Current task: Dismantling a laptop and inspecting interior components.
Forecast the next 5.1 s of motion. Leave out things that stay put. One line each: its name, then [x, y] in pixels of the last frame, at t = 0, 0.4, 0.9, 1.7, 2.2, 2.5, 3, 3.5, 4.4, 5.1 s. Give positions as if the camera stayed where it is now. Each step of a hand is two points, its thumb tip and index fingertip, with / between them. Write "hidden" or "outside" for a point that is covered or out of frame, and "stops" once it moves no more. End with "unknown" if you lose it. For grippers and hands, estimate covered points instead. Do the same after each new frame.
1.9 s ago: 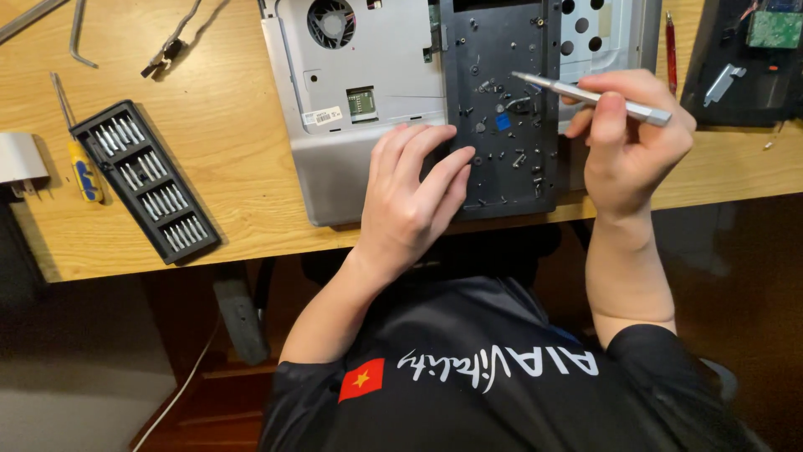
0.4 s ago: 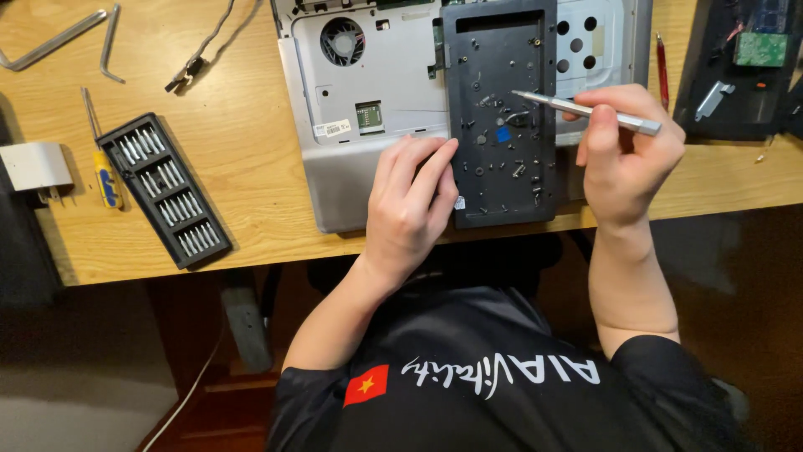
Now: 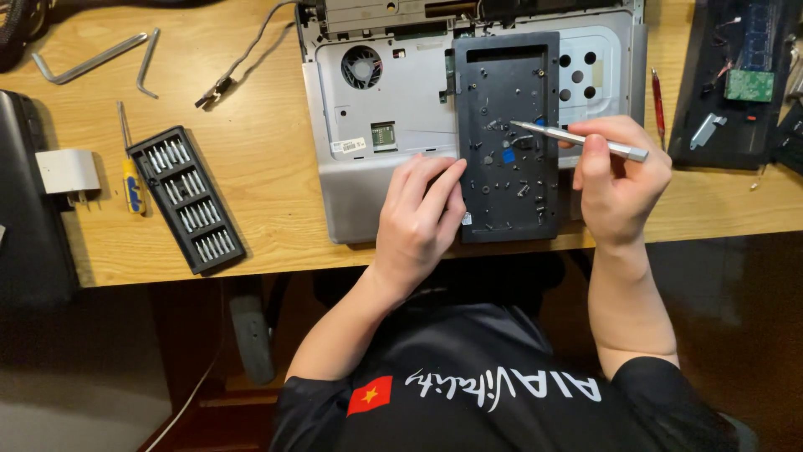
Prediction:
silver precision screwdriver: [582, 141] [571, 166] [578, 179] [573, 196] [611, 182] [629, 165] [610, 129] [591, 132] [619, 122] [616, 121]
small steel screwdriver bit: [517, 123] [500, 160] [509, 193] [506, 216] [540, 208] [547, 178] [553, 88] [534, 96] [552, 97] [546, 99]
tiny screw: hidden hidden hidden hidden hidden hidden hidden hidden [545, 80] [505, 111]
left hand: [456, 186]/[460, 161] [447, 191]/[458, 161] [444, 195]/[458, 179] [447, 194]/[462, 181] [460, 201]/[475, 205] [458, 198]/[473, 197] [462, 214]/[475, 191] [464, 211]/[478, 187] [532, 88]/[529, 83] [493, 102]/[508, 131]
right hand: [592, 131]/[577, 130] [585, 155]/[569, 152] [590, 162]/[572, 173] [584, 173]/[569, 186] [626, 160]/[604, 183] [655, 146]/[629, 164] [632, 132]/[617, 124] [601, 132]/[588, 123] [643, 118]/[615, 116] [641, 117]/[613, 118]

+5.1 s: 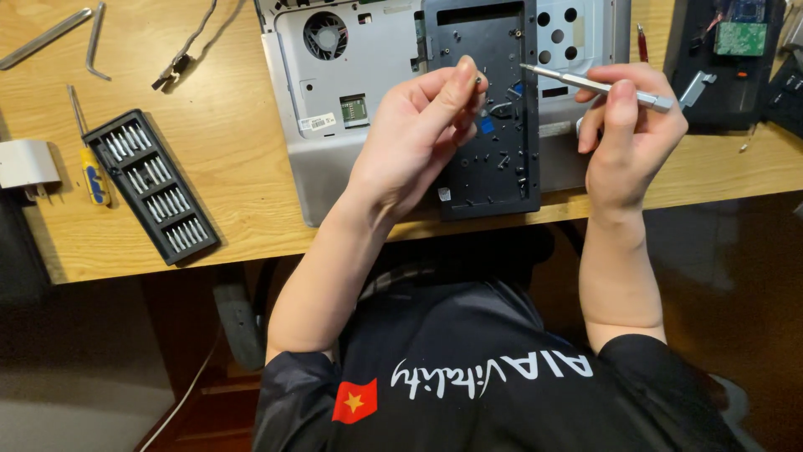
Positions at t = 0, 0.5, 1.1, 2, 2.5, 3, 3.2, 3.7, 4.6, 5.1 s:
silver precision screwdriver: [598, 87] [600, 97] [600, 97] [599, 103] [604, 106] [600, 103] [602, 103] [611, 99] stops
small steel screwdriver bit: [526, 67] [524, 87] [521, 88] [519, 97] [523, 103] [518, 101] [519, 102] [528, 95] [529, 98] [528, 103]
tiny screw: [479, 78] [454, 80] [456, 58] hidden hidden hidden hidden hidden hidden hidden
left hand: [465, 68]/[484, 100] [442, 85]/[443, 85] [452, 62]/[442, 59] [466, 129]/[470, 99] [494, 124]/[488, 117] [485, 55]/[478, 53] [476, 76]/[476, 67] [486, 119]/[484, 115] [461, 158]/[460, 146] [490, 195]/[492, 175]
right hand: [624, 81]/[595, 83] [629, 84]/[598, 94] [629, 86]/[596, 95] [633, 90]/[602, 103] [641, 93]/[609, 108] [637, 93]/[608, 105] [640, 91]/[610, 105] [655, 89]/[614, 101] [656, 90]/[617, 111] [653, 92]/[617, 109]

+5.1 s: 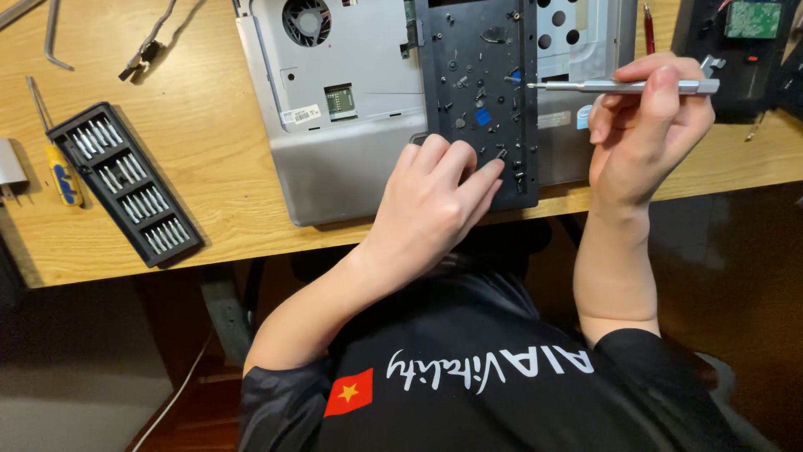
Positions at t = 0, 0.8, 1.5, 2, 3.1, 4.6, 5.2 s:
left hand: [494, 187]/[496, 166] [500, 197]/[495, 164] [501, 201]/[503, 175] [501, 185]/[499, 153] [452, 212]/[446, 199] [476, 157]/[468, 149] [436, 116]/[450, 141]

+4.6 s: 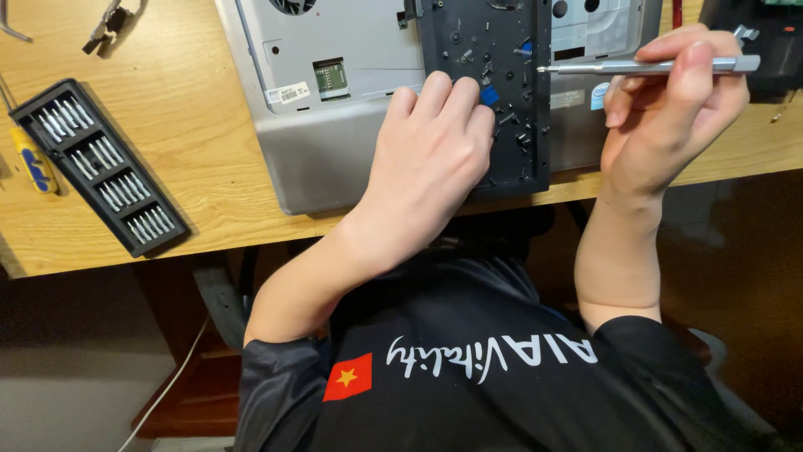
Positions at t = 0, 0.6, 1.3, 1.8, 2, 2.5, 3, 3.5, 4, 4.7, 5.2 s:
silver precision screwdriver: [650, 67] [652, 68] [646, 65] [643, 61] [642, 63] [518, 184] [513, 232] [582, 205] [554, 188] [529, 218] [498, 226]
black screwdriver bit case: [99, 167] [99, 167] [99, 167] [99, 167] [99, 167] [99, 167] [99, 167] [99, 167] [70, 152] [307, 159] [385, 168]
yellow and blue screwdriver: [20, 137] [20, 137] [20, 137] [20, 137] [20, 137] [20, 137] [20, 137] [20, 137] outside [5, 101] [5, 101]
left hand: [482, 143]/[474, 135] [440, 100]/[455, 128] [477, 108]/[470, 92] [452, 33]/[450, 32] [511, 81]/[513, 50] [488, 168]/[487, 161] [482, 234]/[467, 228] [415, 189]/[410, 128] [143, 133]/outside [357, 159]/[300, 85] [420, 186]/[368, 96]
right hand: [705, 54]/[650, 75] [706, 50]/[651, 76] [702, 48]/[650, 71] [702, 42]/[650, 63] [698, 44]/[650, 56] [527, 194]/[524, 170] [476, 232]/[476, 205] [517, 183]/[526, 181] [495, 166]/[501, 162] [480, 186]/[477, 184] [435, 192]/[435, 186]

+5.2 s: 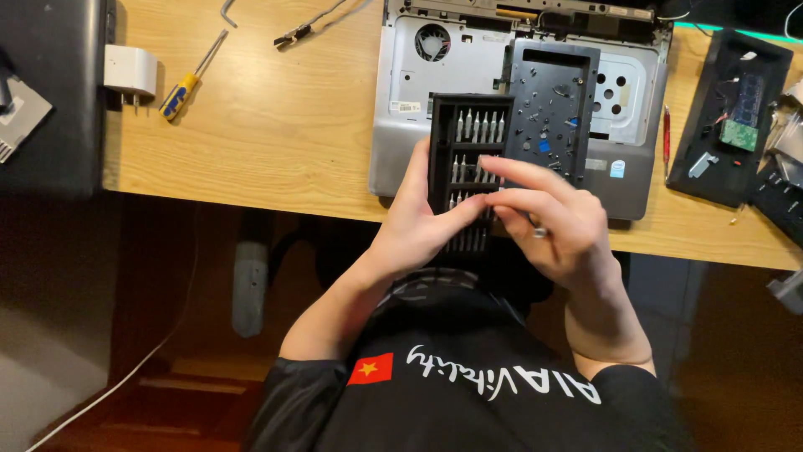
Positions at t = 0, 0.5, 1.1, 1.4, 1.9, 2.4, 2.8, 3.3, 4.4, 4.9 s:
silver precision screwdriver: [540, 231] [552, 188] [572, 222] [531, 244] [492, 248] [563, 260] [575, 257] [566, 249] [517, 253] [521, 251]
black screwdriver bit case: [469, 173] [486, 185] [453, 169] [450, 163] [438, 153] [336, 116] [313, 125] stops
small steel screwdriver bit: hidden hidden hidden hidden [467, 221] [495, 223] [517, 224] [517, 234] hidden hidden
left hand: [481, 201]/[460, 133] [493, 210]/[481, 148] [455, 167]/[452, 137] [451, 164]/[447, 133] [441, 156]/[432, 124] [342, 117]/[312, 71] [320, 124]/[292, 90] [514, 251]/[525, 234] [516, 260]/[525, 243] [518, 257]/[521, 238]
right hand: [496, 202]/[500, 194] [494, 182]/[498, 167] [523, 194]/[524, 183] [490, 219]/[491, 201] [470, 238]/[474, 206] [518, 234]/[521, 221] [528, 230]/[533, 219] [524, 242]/[524, 227] [499, 263]/[502, 251] [512, 262]/[510, 240]

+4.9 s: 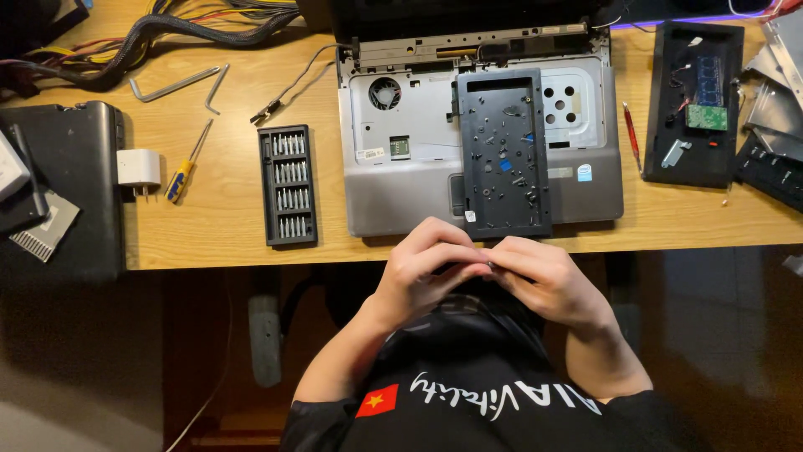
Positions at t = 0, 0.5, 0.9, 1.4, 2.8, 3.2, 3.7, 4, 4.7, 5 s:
silver precision screwdriver: [494, 265] [493, 265] [509, 249] [505, 247] [599, 178] [602, 167] [600, 163] [592, 167] [594, 168] [581, 172]
small steel screwdriver bit: hidden hidden hidden hidden [563, 171] [570, 157] [567, 152] [558, 157] [556, 155] [542, 163]
tiny screw: hidden hidden hidden hidden hidden hidden [498, 165] [482, 174] [477, 179] [471, 184]
left hand: [485, 273]/[481, 255] [468, 271]/[468, 256] [465, 270]/[470, 253] [465, 262]/[464, 246] [463, 168]/[450, 167] [484, 187]/[482, 174] [490, 171]/[482, 163] [479, 171]/[473, 168] [473, 181]/[468, 175] [467, 182]/[467, 178]
right hand: [489, 278]/[481, 257] [497, 275]/[492, 255] [523, 249]/[517, 236] [528, 242]/[517, 230] [630, 175]/[615, 175] [622, 174]/[621, 172] [620, 171]/[617, 169] [614, 174]/[615, 171] [610, 173]/[614, 171] [601, 173]/[603, 173]

